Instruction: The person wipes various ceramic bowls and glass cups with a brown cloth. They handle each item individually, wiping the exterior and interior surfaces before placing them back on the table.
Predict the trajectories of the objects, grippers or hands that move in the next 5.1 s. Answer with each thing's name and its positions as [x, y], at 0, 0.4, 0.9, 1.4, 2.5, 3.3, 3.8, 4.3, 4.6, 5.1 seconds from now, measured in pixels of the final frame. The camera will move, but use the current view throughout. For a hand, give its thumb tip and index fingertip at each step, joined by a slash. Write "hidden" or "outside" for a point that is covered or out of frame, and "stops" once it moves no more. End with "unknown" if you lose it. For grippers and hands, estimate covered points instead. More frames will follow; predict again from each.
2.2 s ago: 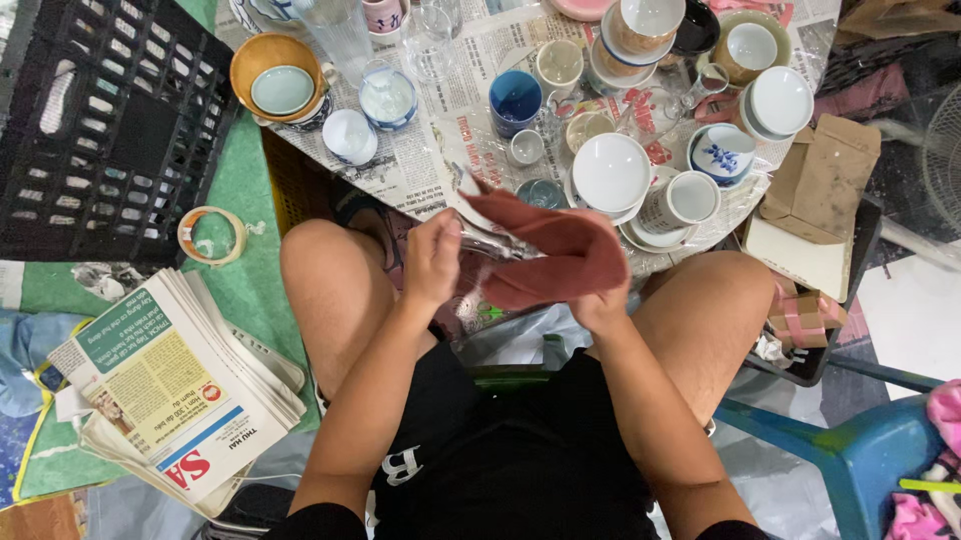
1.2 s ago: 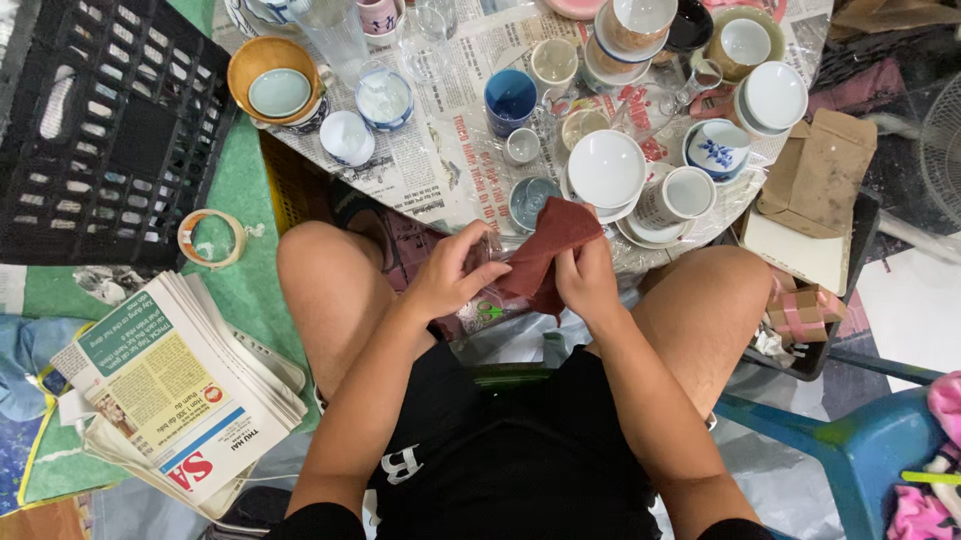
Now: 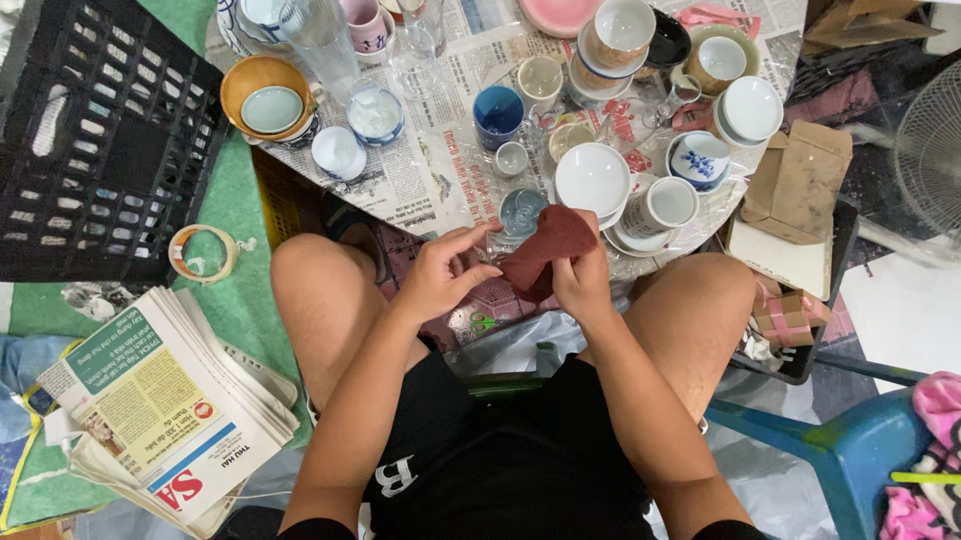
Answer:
reddish-brown cloth: [547, 249] [543, 248] [542, 253] [527, 256] [522, 261] [493, 300] [503, 284] [502, 282] [522, 271] [532, 263]
small clear glass: [491, 252] [489, 252] [488, 251] [473, 234] [473, 232] [477, 256] stops
left hand: [498, 274]/[498, 225] [486, 258]/[490, 234] [491, 266]/[492, 229] [476, 249]/[477, 209] [460, 233]/[465, 208] [485, 263]/[497, 249] [488, 252]/[484, 238] [477, 245]/[476, 258] [488, 263]/[483, 240] [494, 270]/[493, 254]
right hand: [554, 241]/[551, 217] [552, 244]/[547, 219] [550, 246]/[549, 220] [570, 235]/[552, 209] [547, 243]/[545, 209] [511, 282]/[498, 263] [493, 284]/[507, 245] [505, 269]/[520, 242] [521, 259]/[533, 237] [540, 245]/[538, 229]

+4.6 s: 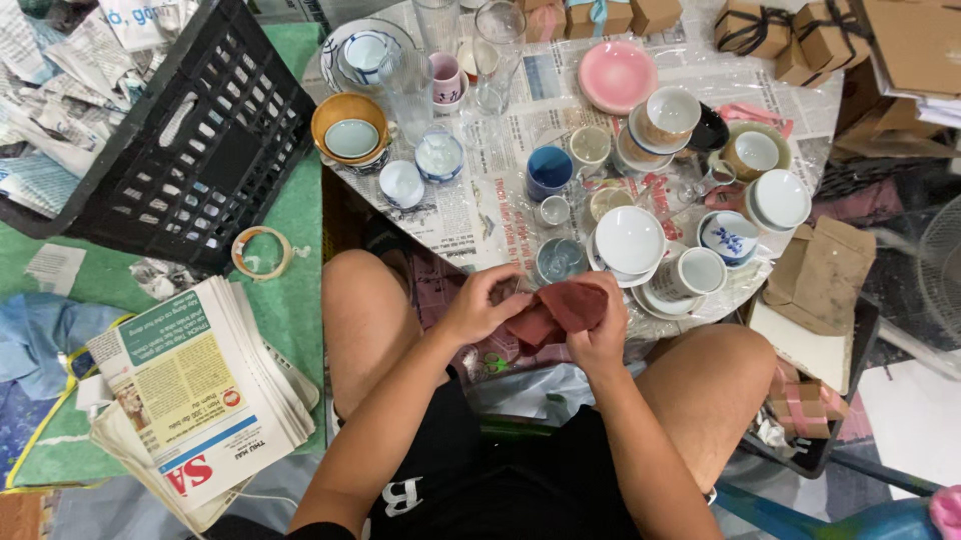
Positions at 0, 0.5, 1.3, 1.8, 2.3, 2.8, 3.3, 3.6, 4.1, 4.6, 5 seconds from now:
reddish-brown cloth: [560, 312] [567, 308] [562, 310] [568, 308] [567, 307] [563, 308] [554, 317] [531, 334] [546, 321] [551, 315] [574, 304]
small clear glass: [518, 291] [519, 293] [512, 288] [515, 289] [514, 287] [513, 288] [514, 287] [511, 296] [502, 291] [510, 300] [522, 314]
left hand: [527, 302]/[524, 281] [533, 307]/[535, 293] [525, 287]/[528, 284] [528, 305]/[534, 272] [526, 289]/[533, 271] [524, 289]/[524, 278] [524, 301]/[535, 267] [525, 306]/[542, 285] [517, 292]/[505, 283] [525, 296]/[519, 301] [548, 329]/[523, 298]
right hand: [559, 301]/[574, 282] [576, 292]/[576, 276] [569, 299]/[576, 283] [581, 296]/[585, 278] [578, 295]/[584, 278] [574, 297]/[581, 280] [571, 294]/[562, 281] [549, 318]/[534, 307] [552, 323]/[556, 294] [569, 301]/[556, 275] [573, 307]/[568, 280]

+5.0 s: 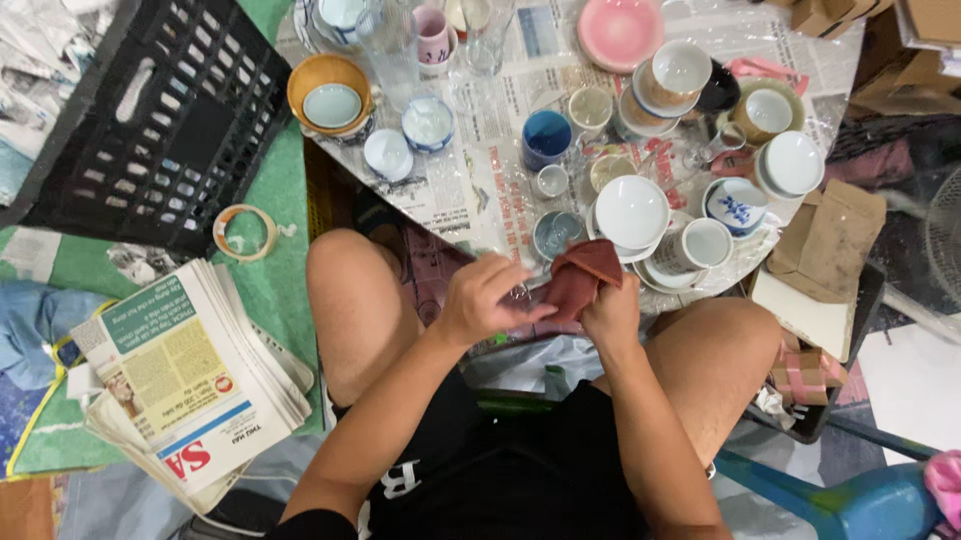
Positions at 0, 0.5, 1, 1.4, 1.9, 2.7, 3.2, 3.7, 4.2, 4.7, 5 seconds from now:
reddish-brown cloth: [577, 279] [551, 293] [542, 312] [520, 332] [546, 306] [576, 282] [579, 293] [573, 288] [553, 322] [541, 329] [533, 330]
small clear glass: [522, 293] [517, 304] [539, 272] [532, 253] [514, 249] [532, 270] [528, 273] [481, 226] [369, 112] [384, 124] [397, 134]
left hand: [549, 308]/[524, 276] [539, 314]/[514, 288] [552, 295]/[536, 282] [544, 291]/[536, 265] [527, 277]/[513, 265] [528, 262]/[524, 278] [520, 253]/[530, 263] [473, 196]/[496, 196] [395, 126]/[369, 87] [411, 150]/[396, 115] [410, 155]/[397, 122]
right hand: [575, 282]/[571, 254] [551, 298]/[554, 286] [545, 304]/[533, 308] [540, 331]/[525, 312] [541, 316]/[543, 296] [564, 288]/[566, 267] [580, 279]/[586, 263] [591, 283]/[586, 263] [547, 335]/[577, 293] [544, 328]/[548, 305] [533, 338]/[536, 311]

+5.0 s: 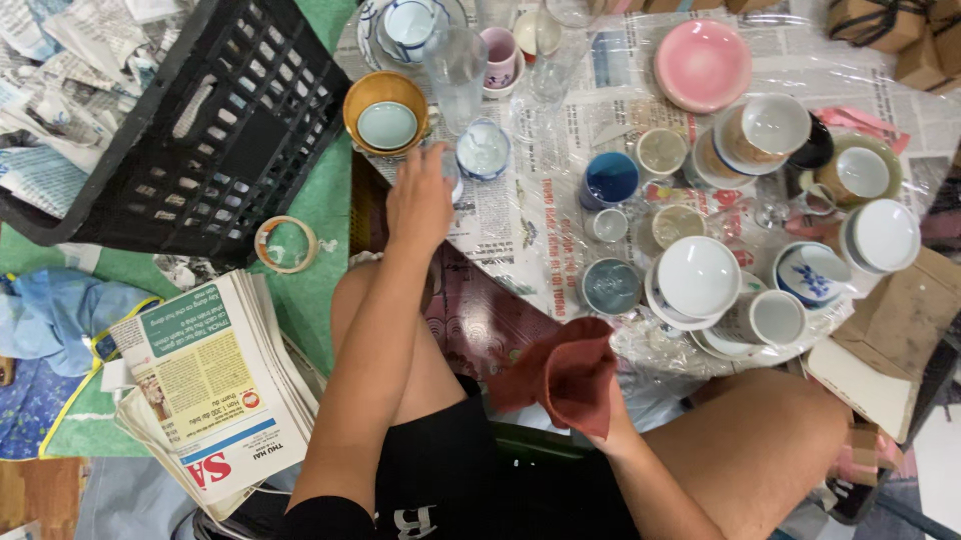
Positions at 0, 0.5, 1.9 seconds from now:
reddish-brown cloth: [563, 376] [594, 376] [594, 356]
small clear glass: [443, 168] [469, 194] [469, 194]
left hand: [452, 180]/[443, 144] [595, 281]/[607, 233] [571, 331]/[574, 300]
right hand: [563, 387]/[568, 355] [625, 352]/[594, 340] [575, 433]/[595, 332]

